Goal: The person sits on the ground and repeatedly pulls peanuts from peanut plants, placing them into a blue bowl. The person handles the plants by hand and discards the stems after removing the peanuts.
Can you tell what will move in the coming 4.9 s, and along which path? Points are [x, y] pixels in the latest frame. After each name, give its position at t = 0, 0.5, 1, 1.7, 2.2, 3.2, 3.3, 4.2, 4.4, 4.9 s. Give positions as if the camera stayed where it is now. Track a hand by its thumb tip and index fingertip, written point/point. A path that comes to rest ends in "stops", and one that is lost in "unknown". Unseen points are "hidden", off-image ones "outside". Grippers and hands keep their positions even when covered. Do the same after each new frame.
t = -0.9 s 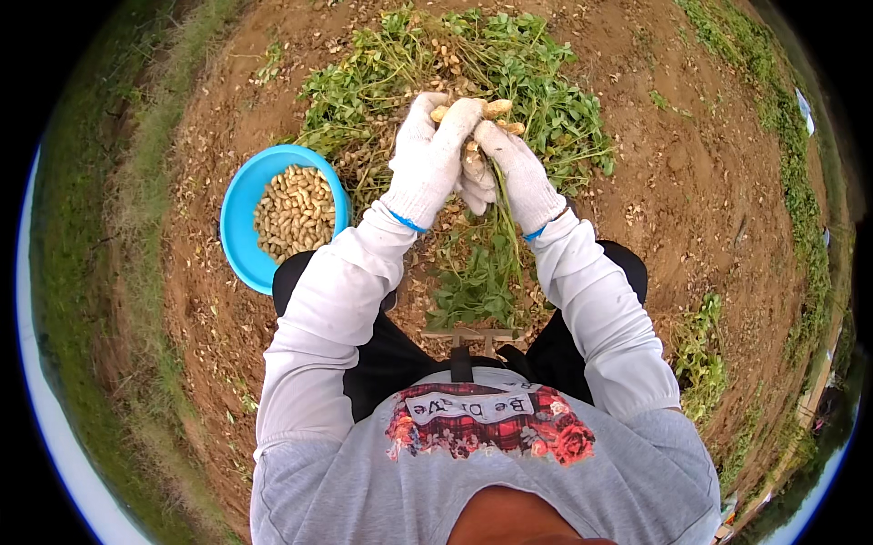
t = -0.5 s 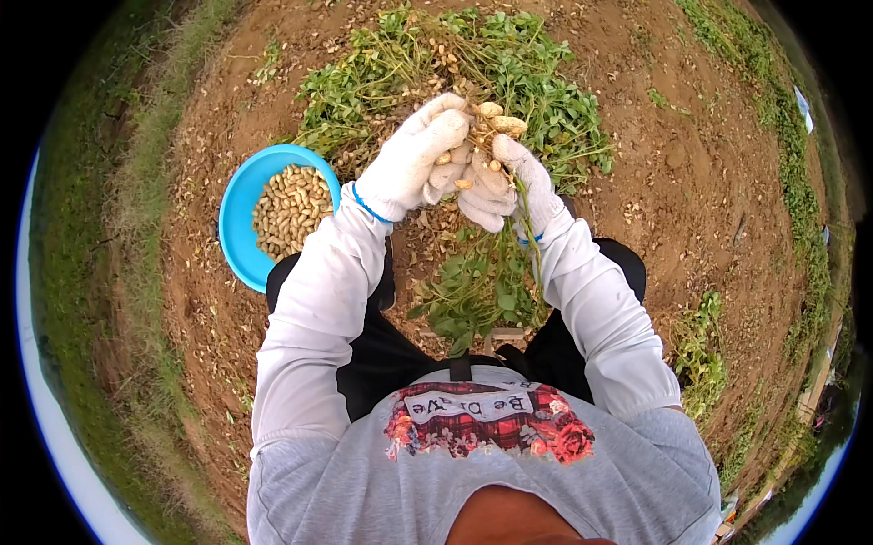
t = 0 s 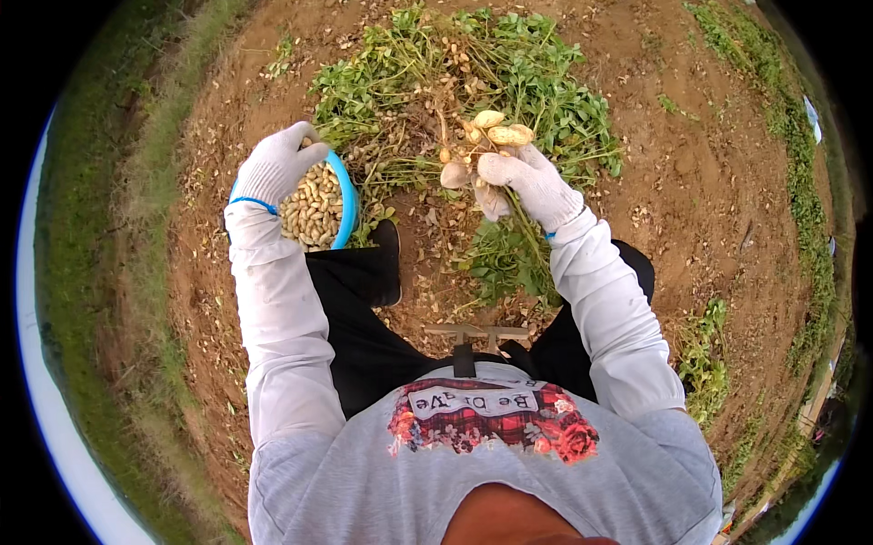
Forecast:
peanut plant with few pods: [507, 211] [497, 212] [506, 221] [503, 226] [495, 218] [760, 375] [756, 365] [719, 292] [760, 303] hidden
left hand: [333, 147]/[321, 139] [461, 200]/[480, 112] [501, 198]/[497, 154] [461, 97]/[461, 113] [298, 140]/[274, 128] [403, 103]/[388, 93] [404, 104]/[391, 94] [434, 119]/[420, 108] [435, 122]/[420, 111] [422, 127]/[405, 116]
right hand: [481, 157]/[465, 141] [458, 193]/[449, 176] [463, 199]/[453, 176] [446, 188]/[467, 189] [495, 127]/[475, 128] [715, 262]/[726, 271] [705, 246]/[709, 257] [777, 310]/[769, 309] [792, 333]/[784, 330] [542, 176]/[559, 170]

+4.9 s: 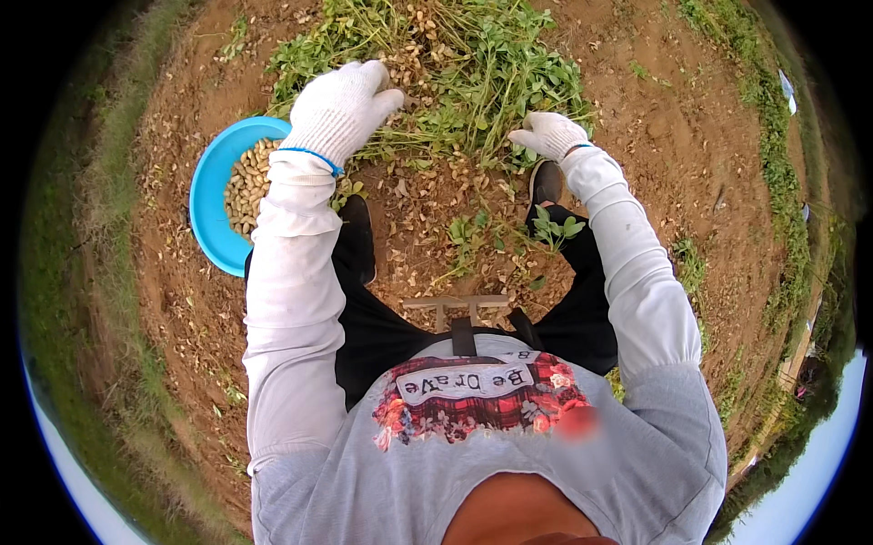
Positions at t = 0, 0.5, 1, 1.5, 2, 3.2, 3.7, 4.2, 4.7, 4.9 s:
leafy peanut plant with large pod cluster: hidden [488, 113] [501, 93] [489, 150] [476, 152] [506, 168] [495, 158] [505, 166] [505, 157] [505, 157]
left hand: [395, 94]/[375, 84] [403, 104]/[383, 93] [441, 139]/[417, 113] [462, 51]/[494, 60] [502, 87]/[447, 85] [472, 101]/[448, 105] [490, 113]/[485, 116] [524, 137]/[503, 126] [492, 134]/[478, 123] [496, 139]/[481, 129]
right hand: [518, 141]/[535, 134] [495, 180]/[487, 170] [551, 101]/[522, 70] [553, 97]/[556, 75] [480, 137]/[473, 137] [531, 79]/[517, 64] [526, 73]/[508, 68] [527, 74]/[512, 75] [533, 76]/[515, 63] [536, 76]/[517, 86]

